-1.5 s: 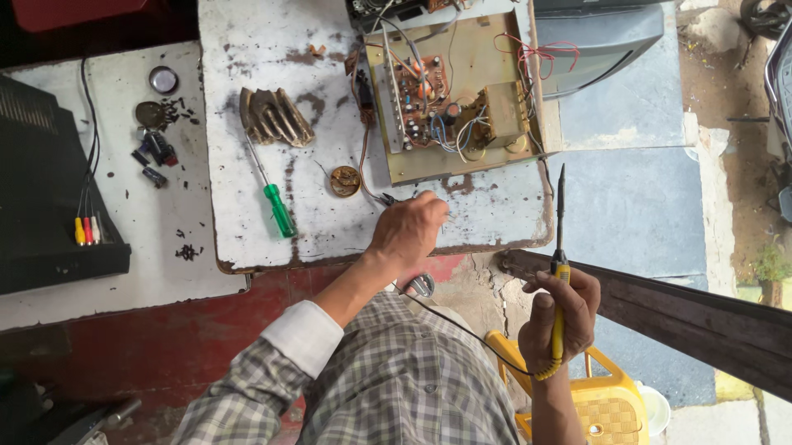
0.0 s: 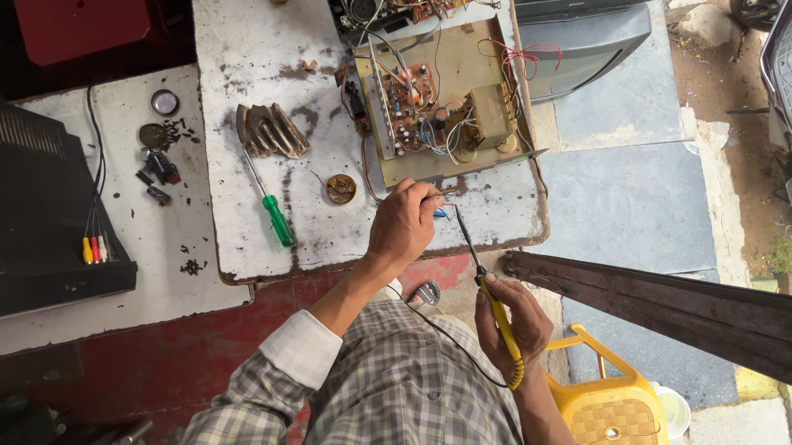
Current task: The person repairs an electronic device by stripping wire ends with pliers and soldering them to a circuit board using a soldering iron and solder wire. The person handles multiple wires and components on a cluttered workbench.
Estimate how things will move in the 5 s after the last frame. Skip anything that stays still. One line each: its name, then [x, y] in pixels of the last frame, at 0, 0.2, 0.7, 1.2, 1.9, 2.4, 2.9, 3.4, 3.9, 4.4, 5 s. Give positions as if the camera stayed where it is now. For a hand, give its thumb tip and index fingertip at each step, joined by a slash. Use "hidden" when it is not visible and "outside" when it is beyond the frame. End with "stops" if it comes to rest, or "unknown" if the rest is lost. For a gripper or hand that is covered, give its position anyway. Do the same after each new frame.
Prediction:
yellow soldering iron: [491, 294] [493, 294] [492, 293] [493, 294] [492, 295] [506, 301] [520, 294] [495, 292] [437, 283] [406, 271] [409, 271]
brown multi-strand cable: [365, 173] [366, 172] [366, 170] [367, 170] [366, 171] [366, 171] [360, 172] [308, 149] [242, 126] [238, 103] [248, 104]
left hand: [438, 197]/[435, 198] [438, 197]/[436, 199] [440, 198]/[437, 199] [440, 198]/[437, 199] [440, 201]/[438, 201] [440, 198]/[437, 201] [435, 200]/[430, 204] [322, 184]/[320, 188] [271, 162]/[271, 162] [273, 165]/[266, 164] [277, 164]/[274, 162]
right hand: [484, 291]/[490, 277] [486, 290]/[491, 276] [487, 291]/[493, 279] [487, 291]/[494, 280] [485, 292]/[493, 283] [498, 294]/[506, 285] [523, 292]/[520, 282] [498, 294]/[497, 283] [437, 283]/[437, 271] [402, 270]/[402, 259] [405, 271]/[407, 261]

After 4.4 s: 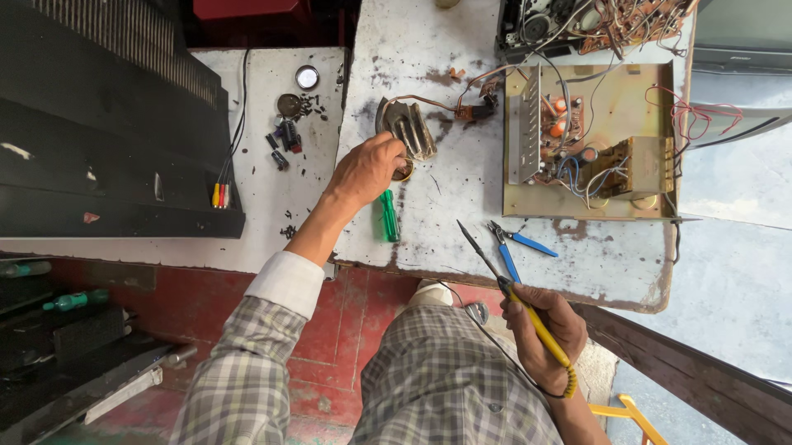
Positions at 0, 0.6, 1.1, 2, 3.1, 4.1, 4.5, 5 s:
yellow soldering iron: [519, 304] [522, 305] [594, 336] [606, 367] [607, 369] [614, 372] [606, 372] [602, 371]
brown multi-strand cable: [398, 99] [408, 103] [461, 146] [502, 197] stops
left hand: [404, 160]/[397, 158] [408, 161]/[406, 158] [487, 193]/[478, 188] [553, 252]/[542, 250] [556, 254]/[544, 252] [559, 250]/[546, 250] stops
right hand: [515, 302]/[516, 290] [518, 304]/[522, 293] [596, 344]/[602, 330] [600, 361]/[612, 352] [600, 363]/[612, 353] [607, 366]/[616, 359] [602, 368]/[610, 361] [597, 365]/[607, 357]

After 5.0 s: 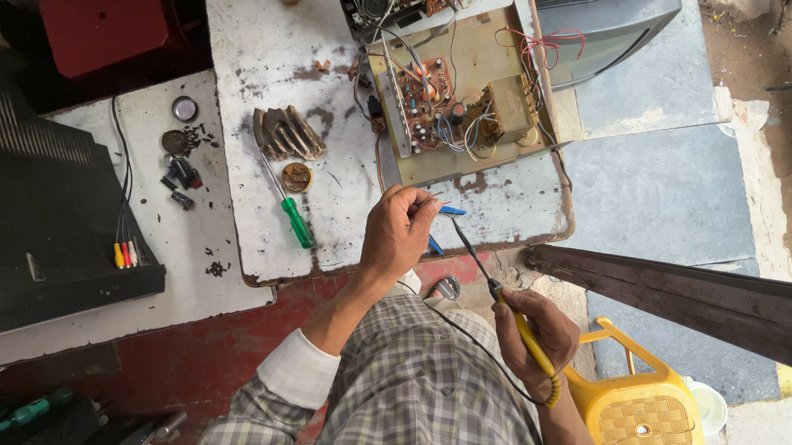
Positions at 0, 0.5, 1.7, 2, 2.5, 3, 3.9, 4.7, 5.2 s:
yellow soldering iron: [506, 305] [512, 306] [519, 293] [558, 282] [557, 283] [426, 303] [244, 214] [287, 208] [280, 215]
green screwdriver: [288, 204] [288, 204] [288, 204] [288, 204] [288, 204] [288, 204] [290, 207] [328, 168] [312, 180]
brown multi-strand cable: [379, 173] [377, 172] [372, 175] [350, 159] [340, 193] [297, 188] [297, 188] [297, 188] [317, 176]
left hand: [438, 203]/[431, 207] [438, 202]/[431, 206] [436, 213]/[432, 210] [376, 207]/[374, 202] [372, 238]/[375, 233] [376, 294]/[385, 306] [247, 232]/[235, 223] [291, 223]/[267, 203] [295, 231]/[255, 209]
right hand: [502, 302]/[507, 292] [507, 303]/[511, 294] [517, 292]/[520, 284] [579, 282]/[566, 290] [575, 281]/[560, 285] [418, 321]/[420, 309] [287, 235]/[307, 216] [322, 186]/[347, 182] [361, 210]/[377, 210]

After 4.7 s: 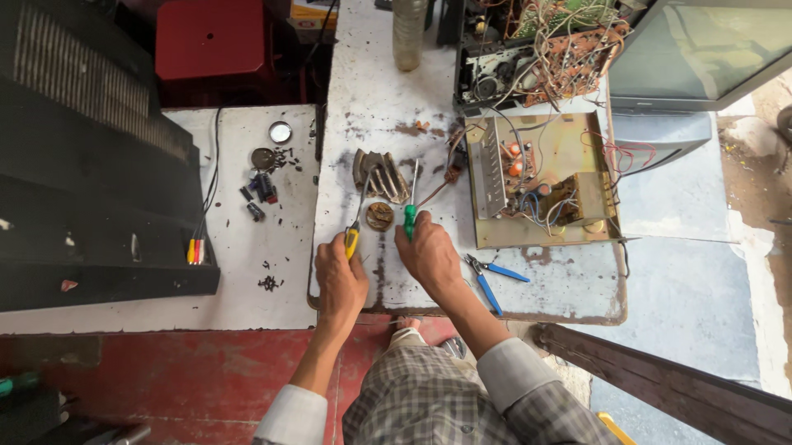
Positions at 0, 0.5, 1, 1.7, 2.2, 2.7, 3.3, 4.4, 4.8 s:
brown multi-strand cable: [427, 200] [429, 221] [427, 241] [419, 252] [415, 272] [439, 164] [429, 214] stops
left hand: [356, 255]/[342, 232] [371, 264]/[343, 237] [445, 150]/[432, 130] [452, 160]/[449, 169] [440, 174]/[437, 171] [428, 186]/[424, 178] [381, 227]/[377, 208] [444, 190]/[417, 171] [445, 205]/[417, 186]
right hand: [398, 227]/[419, 228] [441, 256]/[453, 258] [444, 294]/[451, 295] [566, 289]/[569, 296] [613, 241]/[613, 249] [609, 222]/[609, 228] [575, 231]/[572, 238] [620, 218]/[607, 233] [635, 233]/[631, 228]

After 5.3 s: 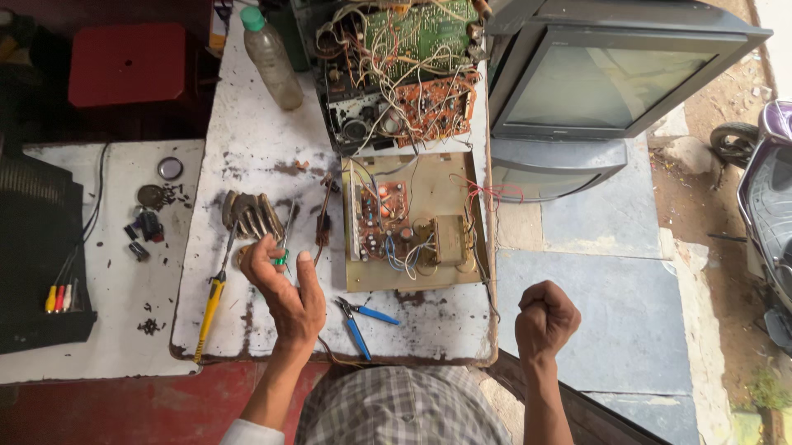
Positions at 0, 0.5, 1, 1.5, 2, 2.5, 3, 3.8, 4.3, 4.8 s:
blue-handled cutting pliers: [356, 316] [356, 316] [356, 316] [356, 316] [356, 316] [352, 314] [393, 329] [570, 208] [563, 150] [568, 150]
thin red wire: [483, 190] [483, 190] [496, 157] [488, 145] [488, 174] [488, 174] [488, 174] [526, 155] stops
left hand: [305, 256]/[270, 236] [313, 250]/[282, 226] [355, 225]/[348, 202] [464, 145]/[465, 124] [281, 257]/[276, 247] [264, 323]/[254, 309] [349, 278]/[351, 262] [522, 153]/[520, 153] [517, 152]/[512, 147] [527, 150]/[520, 156]
right hand: [543, 310]/[523, 302] [530, 214]/[516, 220] [512, 137]/[503, 140] [491, 137]/[485, 135] [523, 184]/[531, 177] [352, 330]/[365, 302] [389, 341]/[386, 314] [557, 201]/[556, 198] [536, 154]/[544, 143] [538, 152]/[548, 141]

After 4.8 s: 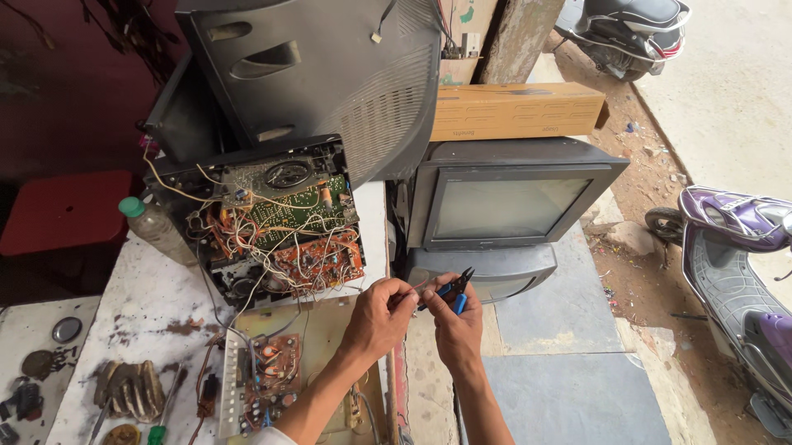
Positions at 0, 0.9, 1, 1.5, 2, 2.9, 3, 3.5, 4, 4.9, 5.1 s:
blue-handled cutting pliers: [457, 293] [446, 323] [444, 325] [436, 334] [426, 334] [425, 340] [425, 340] [421, 333] [449, 355] [434, 344] [435, 346]
thin red wire: [418, 294] [419, 324] [418, 326] [417, 302] [416, 309] [416, 327] [418, 327] [415, 316] [417, 314] [420, 311] [428, 319]
left hand: [415, 297]/[411, 300] [411, 328]/[410, 328] [408, 331]/[409, 331] [409, 308]/[414, 306] [407, 313]/[412, 313] [412, 324]/[409, 327] [411, 325]/[408, 330] [403, 313]/[404, 320] [391, 302]/[394, 307] [414, 315]/[416, 312] [420, 319]/[422, 318]
right hand: [429, 294]/[440, 281] [432, 326]/[435, 312] [429, 326]/[432, 315] [419, 331]/[423, 323] [404, 326]/[412, 328] [412, 334]/[402, 340] [412, 334]/[400, 340] [409, 326]/[406, 332] [447, 332]/[436, 337] [413, 334]/[420, 343] [414, 337]/[421, 345]

